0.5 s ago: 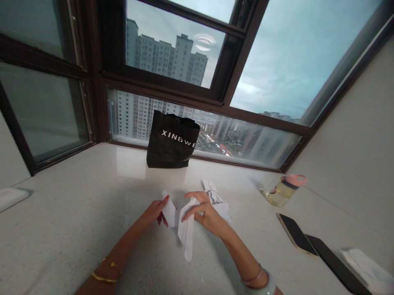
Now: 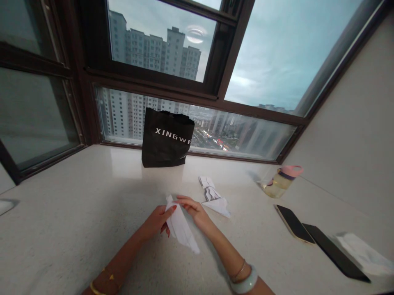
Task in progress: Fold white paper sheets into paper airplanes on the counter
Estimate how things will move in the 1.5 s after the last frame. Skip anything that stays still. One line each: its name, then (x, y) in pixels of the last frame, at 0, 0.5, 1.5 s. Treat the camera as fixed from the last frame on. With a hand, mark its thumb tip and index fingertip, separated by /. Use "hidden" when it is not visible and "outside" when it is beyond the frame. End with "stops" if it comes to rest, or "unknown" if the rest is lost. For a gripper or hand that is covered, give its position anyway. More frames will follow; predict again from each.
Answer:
folded white paper airplane: (183, 228) (186, 223) (215, 221)
left hand: (176, 207)/(174, 225) (180, 205)/(179, 220) (209, 214)/(205, 214)
right hand: (181, 209)/(175, 208) (185, 217)/(186, 210) (223, 224)/(229, 217)

